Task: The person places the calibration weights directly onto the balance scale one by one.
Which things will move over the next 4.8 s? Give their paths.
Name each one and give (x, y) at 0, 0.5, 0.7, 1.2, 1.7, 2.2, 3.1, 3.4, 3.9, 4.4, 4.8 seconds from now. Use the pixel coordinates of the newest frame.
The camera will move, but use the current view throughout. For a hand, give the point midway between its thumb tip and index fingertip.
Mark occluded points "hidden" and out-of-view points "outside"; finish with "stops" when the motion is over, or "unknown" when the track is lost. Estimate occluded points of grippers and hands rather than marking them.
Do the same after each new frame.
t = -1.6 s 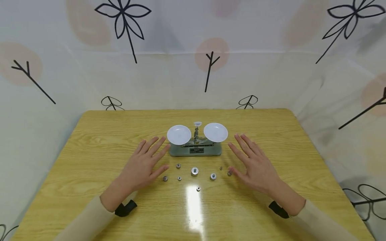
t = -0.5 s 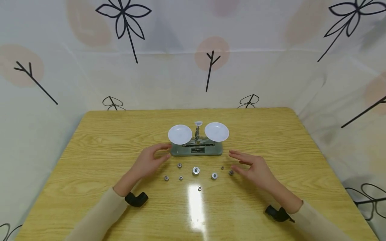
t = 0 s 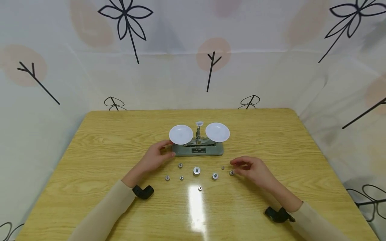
small silver calibration weight: (232, 173) (232, 173) (232, 173) (232, 173) (232, 173) (233, 172) (236, 158) (237, 152) (236, 142) (230, 137) (224, 131)
right hand: (238, 168) (237, 172) (237, 173) (236, 175) (237, 176) (238, 173) (241, 159) (242, 153) (242, 144) (236, 138) (230, 133)

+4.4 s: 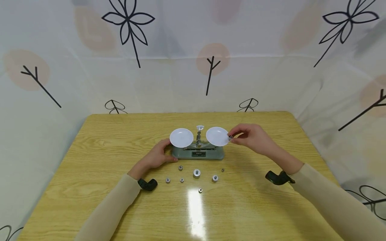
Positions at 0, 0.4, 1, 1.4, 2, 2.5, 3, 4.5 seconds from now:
small silver calibration weight: (230, 139) (224, 133) (218, 131) (216, 131) (214, 134) stops
right hand: (235, 139) (229, 134) (224, 132) (221, 133) (219, 135) (219, 136) (222, 134) (236, 148)

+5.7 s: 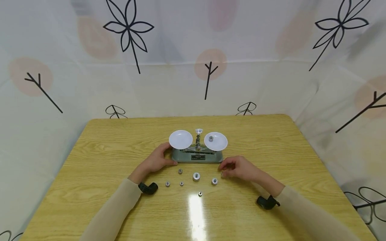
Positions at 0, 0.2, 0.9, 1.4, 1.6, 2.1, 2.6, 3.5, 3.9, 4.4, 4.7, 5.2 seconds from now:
tiny silver calibration weight: (222, 173) (222, 173) (221, 173) (221, 174) (221, 174) (222, 172) (226, 167) (232, 158) (232, 156) (232, 149) (230, 146) (228, 142)
right hand: (226, 173) (226, 175) (226, 176) (226, 175) (227, 175) (229, 172) (233, 167) (238, 158) (239, 156) (238, 150) (237, 147) (235, 143)

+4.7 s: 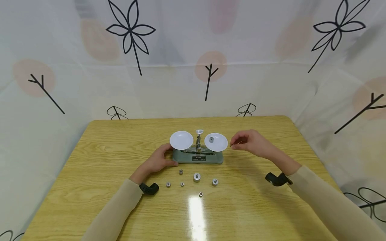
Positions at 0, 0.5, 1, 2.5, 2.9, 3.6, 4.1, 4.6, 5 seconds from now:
tiny silver calibration weight: (230, 147) (228, 143) (225, 139) (216, 139) stops
right hand: (237, 148) (235, 144) (231, 142) (221, 140) (221, 141) (225, 139) (233, 143) (236, 149) (233, 158)

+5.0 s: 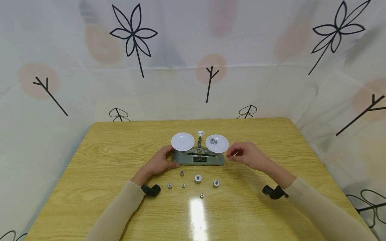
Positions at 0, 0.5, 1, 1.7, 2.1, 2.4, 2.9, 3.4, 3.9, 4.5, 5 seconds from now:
medium silver calibration weight: (217, 183) (217, 183) (217, 183) (217, 185) (217, 185) (216, 184) (217, 181) (218, 178) (220, 175) (226, 169) (229, 160)
right hand: (234, 159) (228, 170) (223, 180) (221, 188) (220, 189) (220, 187) (221, 184) (222, 180) (224, 177) (229, 171) (233, 162)

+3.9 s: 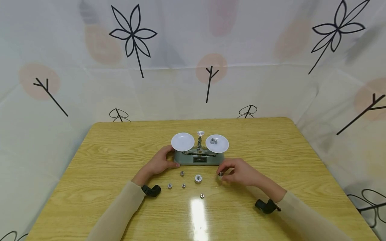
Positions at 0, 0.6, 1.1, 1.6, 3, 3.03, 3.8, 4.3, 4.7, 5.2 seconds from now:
medium silver calibration weight: (220, 175) (226, 169) (229, 160) (230, 152) (223, 142) stops
right hand: (224, 177) (229, 171) (233, 162) (235, 155) (228, 143) (228, 143) (227, 142) (229, 140) (231, 138) (236, 146)

